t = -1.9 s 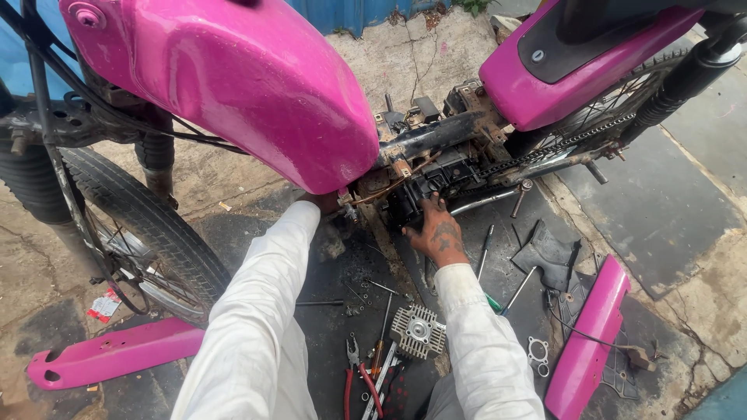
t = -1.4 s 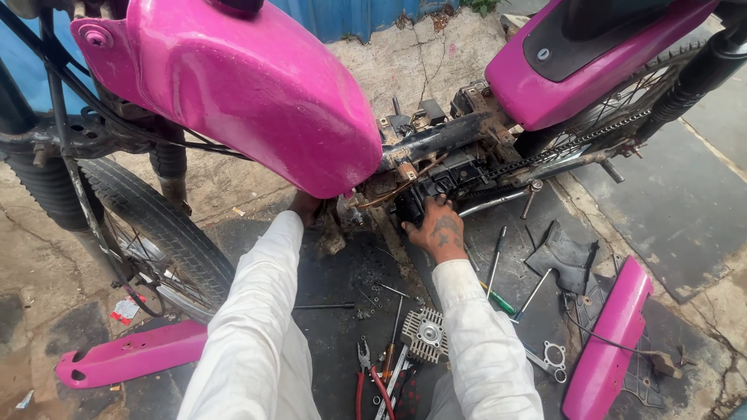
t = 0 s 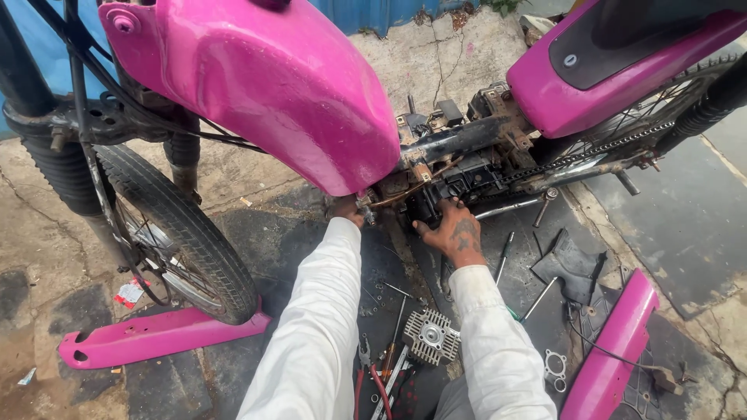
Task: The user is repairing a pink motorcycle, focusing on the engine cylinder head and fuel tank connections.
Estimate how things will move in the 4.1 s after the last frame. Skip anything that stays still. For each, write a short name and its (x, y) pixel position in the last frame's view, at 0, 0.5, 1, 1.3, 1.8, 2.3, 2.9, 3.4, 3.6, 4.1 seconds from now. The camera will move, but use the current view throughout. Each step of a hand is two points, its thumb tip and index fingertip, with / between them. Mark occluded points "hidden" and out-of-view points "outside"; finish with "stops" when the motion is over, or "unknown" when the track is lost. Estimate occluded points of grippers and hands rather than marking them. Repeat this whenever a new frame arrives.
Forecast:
dirty rag: (338, 208) (389, 239) (378, 228) (299, 200) (344, 226) (334, 287) stops
left hand: (361, 192)/(356, 181) (374, 205)/(374, 198) (346, 186)/(340, 179) (333, 183)/(339, 174) (339, 173)/(341, 165) (310, 212)/(310, 211) (247, 140)/(266, 113) (257, 138)/(257, 116) (259, 138)/(262, 114) (256, 141)/(264, 117)
right hand: (416, 224)/(440, 208) (413, 223)/(441, 210) (409, 228)/(435, 206) (409, 230)/(434, 208) (426, 227)/(446, 203) (525, 201)/(548, 192) (539, 208)/(563, 209) (540, 225)/(551, 222) (547, 226)/(549, 224) (552, 214)/(551, 211)

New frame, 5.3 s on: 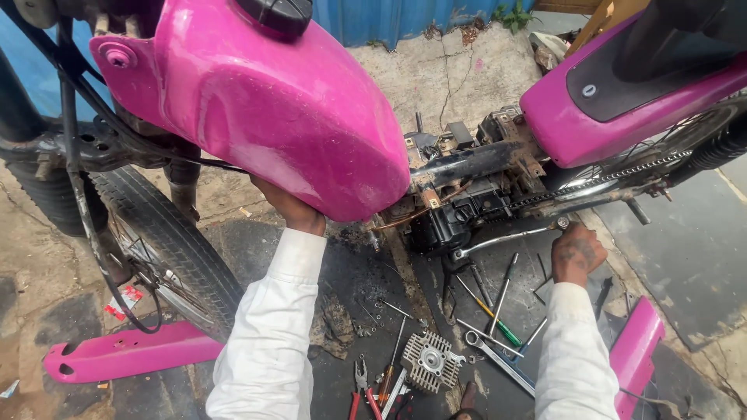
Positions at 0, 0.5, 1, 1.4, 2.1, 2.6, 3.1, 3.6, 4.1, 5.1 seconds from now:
right hand: (568, 232)/(566, 235) (565, 235)/(566, 239) (560, 231)/(561, 235) (561, 234)/(563, 241) (562, 233)/(563, 240) (555, 233)/(560, 238) (553, 235)/(558, 239) (554, 234)/(555, 241) (561, 237)/(564, 237) (542, 233)/(556, 232)

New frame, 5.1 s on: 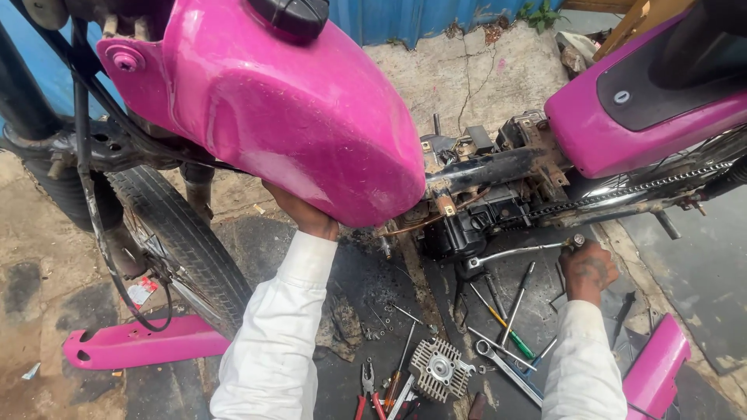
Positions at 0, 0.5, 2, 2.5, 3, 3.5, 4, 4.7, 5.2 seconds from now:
dirty rag: (341, 325) (341, 325) (341, 325) (341, 325) (332, 315) (343, 356) outside outside hidden
finned silver cylinder head: (440, 369) (440, 369) (440, 369) (440, 369) (434, 354) (426, 354) (447, 362) stops
left hand: (266, 171)/(275, 140) (264, 169)/(279, 136) (324, 209)/(324, 204) (333, 364)/(325, 339) (336, 346)/(329, 329) (348, 291)/(345, 286) (434, 333)/(436, 319) (364, 308)/(360, 309) (375, 295)/(356, 300)
right hand: (565, 250)/(580, 250) (558, 257)/(584, 249) (419, 345)/(431, 304) (432, 351)/(439, 322) (433, 390)/(436, 366) (426, 389)/(428, 353) (411, 377)/(407, 385) outside outside

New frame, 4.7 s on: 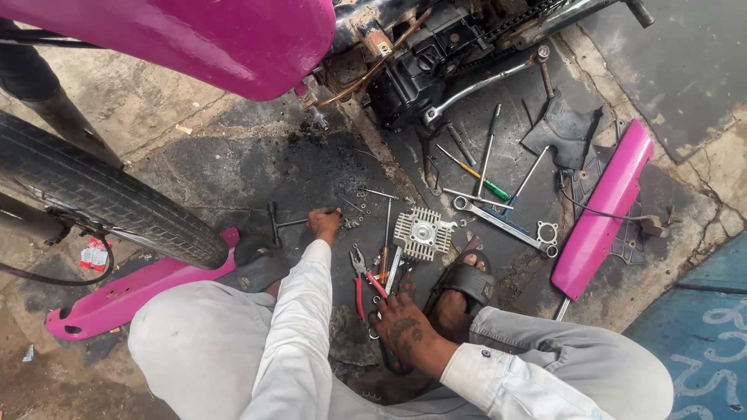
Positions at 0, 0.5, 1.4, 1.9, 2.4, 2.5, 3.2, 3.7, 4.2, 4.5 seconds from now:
dirty rag: (385, 379) hidden hidden hidden (341, 343) (335, 335) (318, 317) (319, 236) (277, 256) hidden
thin metal rod: hidden hidden hidden (361, 203) (351, 222) (339, 233) (320, 231) hidden hidden hidden
left hand: (341, 208)/(338, 210) (350, 195)/(333, 204) (348, 204)/(337, 206) (369, 199)/(365, 199) (338, 229)/(336, 222) (320, 243)/(317, 236) (323, 235)/(322, 220) (362, 214)/(353, 202) (342, 217)/(342, 214) (312, 218)/(313, 215)
right hand: (394, 337)/(379, 317) (391, 324)/(392, 316) (405, 318)/(401, 306) (367, 305)/(371, 296) (342, 308)/(337, 292) (341, 297)/(334, 287) (344, 247)/(337, 217) (356, 206)/(350, 199) (362, 191)/(351, 185) (359, 194)/(351, 192)

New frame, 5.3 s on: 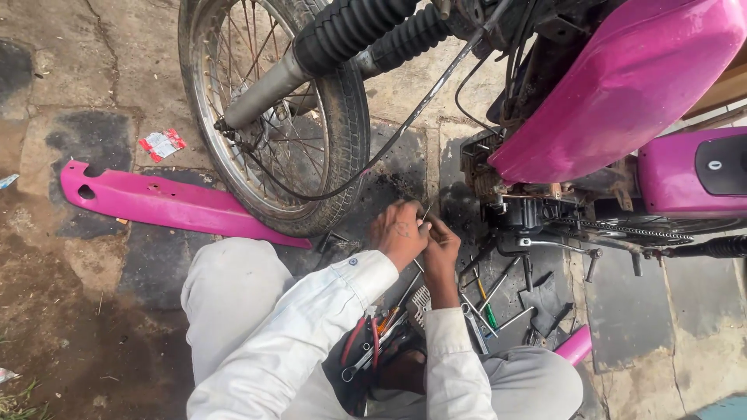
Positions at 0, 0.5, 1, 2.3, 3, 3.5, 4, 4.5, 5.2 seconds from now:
thin metal rod: (425, 216) hidden hidden (475, 235) (468, 255) (470, 253) (472, 252) (458, 242) (435, 224)
left hand: (428, 227)/(421, 218) (419, 219)/(418, 216) (460, 199)/(462, 186) (434, 229)/(431, 207) (307, 133)/(261, 87) (289, 132)/(268, 97) unknown
right hand: (424, 223)/(425, 212) (466, 187)/(468, 189) (471, 179)/(478, 185) (473, 248)/(475, 245) (469, 266)/(471, 264) (470, 263)/(481, 262) (471, 263)/(480, 262) (464, 257)/(468, 257) (435, 223)/(435, 225)

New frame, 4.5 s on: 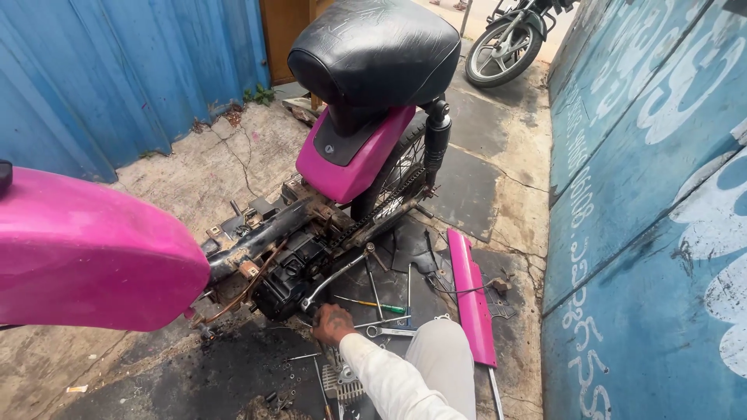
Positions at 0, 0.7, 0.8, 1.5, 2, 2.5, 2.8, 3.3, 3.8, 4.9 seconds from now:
thin metal rod: (285, 336) (239, 368) (232, 380) hidden hidden hidden hidden hidden hidden hidden
right hand: (311, 329)/(316, 322) (235, 369)/(242, 365) (227, 367)/(233, 364) (237, 344)/(237, 340) (239, 333)/(241, 332) (240, 334)/(239, 335) (242, 335)/(240, 334) (244, 342)/(241, 338) (242, 342)/(240, 339) (249, 340)/(244, 340)

